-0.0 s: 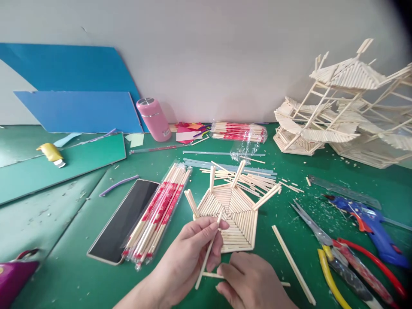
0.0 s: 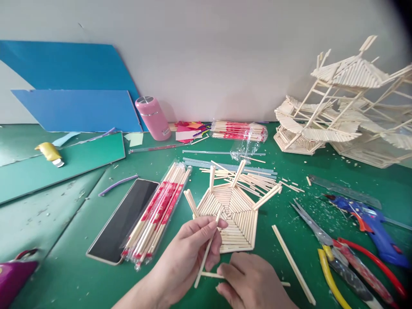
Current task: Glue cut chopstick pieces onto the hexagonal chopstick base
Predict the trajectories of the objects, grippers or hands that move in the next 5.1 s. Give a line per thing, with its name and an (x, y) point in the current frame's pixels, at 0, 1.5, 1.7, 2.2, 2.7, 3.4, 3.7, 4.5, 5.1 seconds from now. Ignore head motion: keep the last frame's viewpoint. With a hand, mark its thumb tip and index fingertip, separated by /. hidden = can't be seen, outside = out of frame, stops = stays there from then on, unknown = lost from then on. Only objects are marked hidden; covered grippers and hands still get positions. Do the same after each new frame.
short chopstick piece: (209, 248) (196, 268) (186, 263) (213, 265) (228, 243) (232, 247) (233, 248) (236, 253) (258, 248)
long wooden chopstick: (245, 279) (252, 287) (241, 286) (267, 279) (244, 259) (239, 272) (236, 274) (238, 286) (246, 287)
glued pair of chopstick pieces: (294, 264) (294, 264) (294, 264) (294, 264) (294, 264) (294, 264) (294, 264) (295, 265) (263, 255)
left hand: (218, 220)/(227, 225) (205, 230)/(214, 233) (194, 231)/(206, 228) (223, 231)/(229, 235) (235, 213)/(236, 218) (235, 214)/(236, 217) (238, 218)/(237, 222) (245, 228)/(242, 227) (245, 223)/(244, 228)
right hand: (221, 282)/(223, 278) (251, 285)/(242, 289) (253, 291)/(242, 292) (266, 268)/(261, 283) (240, 266)/(255, 288) (233, 267)/(250, 289) (234, 269)/(243, 295) (292, 253)/(286, 251) (257, 235)/(251, 220)

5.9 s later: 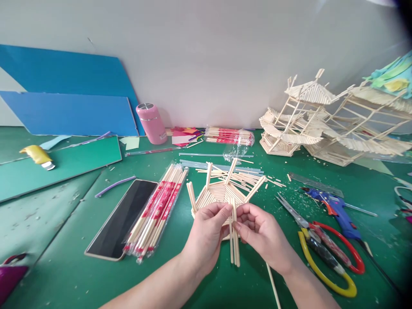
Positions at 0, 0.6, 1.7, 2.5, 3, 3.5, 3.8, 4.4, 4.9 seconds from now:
short chopstick piece: (231, 233) (230, 233) (225, 240) (231, 237) (234, 233) (233, 235) (231, 232) (228, 228) (237, 231)
long wooden chopstick: (274, 288) (274, 288) (279, 260) (244, 256) (241, 254) (241, 261) (239, 266) (237, 264) (246, 260)
glued pair of chopstick pieces: (236, 233) (233, 234) (286, 236) stops
left hand: (235, 205)/(237, 211) (236, 205)/(236, 212) (234, 207)/(240, 213) (235, 210)/(241, 215) (235, 209)/(241, 214) (237, 209)/(240, 214) (233, 206)/(235, 210) (228, 201)/(228, 204) (238, 208)/(246, 213)
right hand: (234, 222)/(233, 220) (232, 227)/(233, 221) (270, 236)/(263, 234) (237, 236)/(235, 235) (237, 238)/(233, 234) (237, 237)/(231, 234) (235, 233)/(236, 235) (229, 255)/(234, 275) (236, 260)/(243, 284)

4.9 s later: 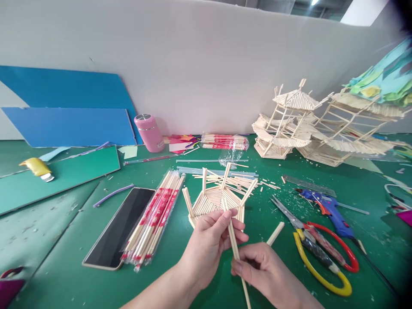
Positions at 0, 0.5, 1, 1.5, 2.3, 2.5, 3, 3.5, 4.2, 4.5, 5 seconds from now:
short chopstick piece: (231, 233) (231, 230) (230, 233) (229, 233) (226, 227) (227, 229) (227, 231) (228, 234) stops
long wooden chopstick: (239, 260) (238, 252) (237, 253) (236, 254) (240, 250) (243, 251) (242, 256) (234, 212) (230, 213) (228, 218) (229, 223)
left hand: (231, 211)/(240, 215) (233, 214)/(240, 220) (233, 218)/(239, 219) (232, 216)/(239, 217) (231, 215)/(233, 227) (231, 224)/(236, 241) (234, 258)/(239, 263) (231, 226)/(238, 249) (231, 223)/(237, 239) (231, 228)/(234, 248) (235, 229)/(237, 247)
right hand: (232, 262)/(238, 286) (234, 252)/(232, 272) (232, 256)/(231, 279) (232, 257)/(231, 278) (234, 246)/(245, 267) (237, 249)/(244, 269) (245, 255)/(257, 274) (258, 227)/(251, 224) (226, 211)/(227, 227) (225, 218)/(226, 236) (229, 216)/(237, 239)

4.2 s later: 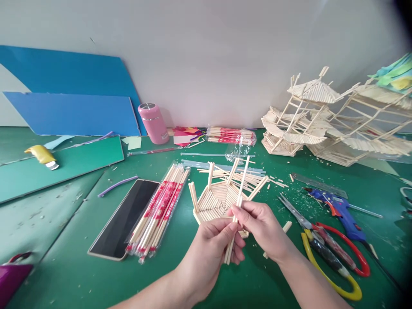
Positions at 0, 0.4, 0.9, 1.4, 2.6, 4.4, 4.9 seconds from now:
short chopstick piece: (232, 232) (231, 235) (233, 233) (229, 238) (234, 255) hidden hidden
long wooden chopstick: (238, 210) (235, 216) (237, 221) (233, 218) (251, 229) (250, 240) (250, 245)
scissors with red and yellow handles: (318, 239) (318, 239) (318, 239) (318, 239) (297, 267) hidden hidden
left hand: (239, 221)/(245, 237) (239, 226)/(241, 246) (244, 227)/(245, 246) (239, 217)/(244, 237) (257, 238)/(259, 252) (254, 246)/(244, 274) (254, 247)/(245, 275)
right hand: (234, 208)/(234, 225) (233, 215)/(233, 234) (237, 213)/(246, 238) (276, 218)/(267, 213) (305, 289)/(298, 243) unknown

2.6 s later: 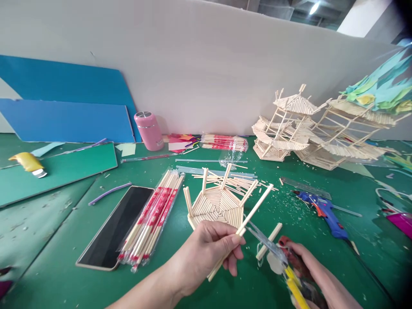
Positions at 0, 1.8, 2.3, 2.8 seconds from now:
long wooden chopstick: (242, 230) (242, 240) (242, 245) (246, 238)
scissors with red and yellow handles: (288, 268) hidden hidden (281, 274)
left hand: (248, 237)/(250, 251) (245, 246)/(237, 273) (245, 247)/(237, 275) (245, 260)/(237, 271)

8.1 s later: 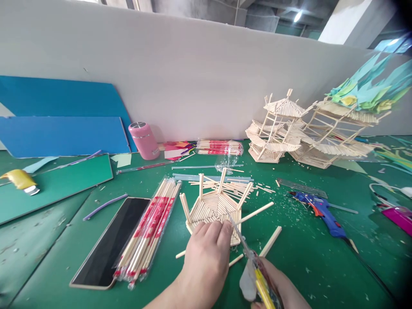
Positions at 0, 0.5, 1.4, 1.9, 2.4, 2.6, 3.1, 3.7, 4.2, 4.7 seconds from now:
long wooden chopstick: (227, 229) (222, 216) (222, 241) (223, 238) (223, 236) (223, 237) (241, 259) (218, 247) (224, 251) (224, 248)
short chopstick piece: hidden hidden hidden hidden hidden hidden hidden (250, 234) (231, 243) (230, 239)
left hand: (228, 236)/(234, 235) (224, 221)/(226, 236) (227, 243)/(231, 251) (221, 241)/(226, 249) (220, 237)/(224, 247) (220, 236)/(223, 246) (238, 255)/(241, 280) (228, 216)/(232, 218) (231, 219)/(238, 221) (229, 217)/(234, 218)

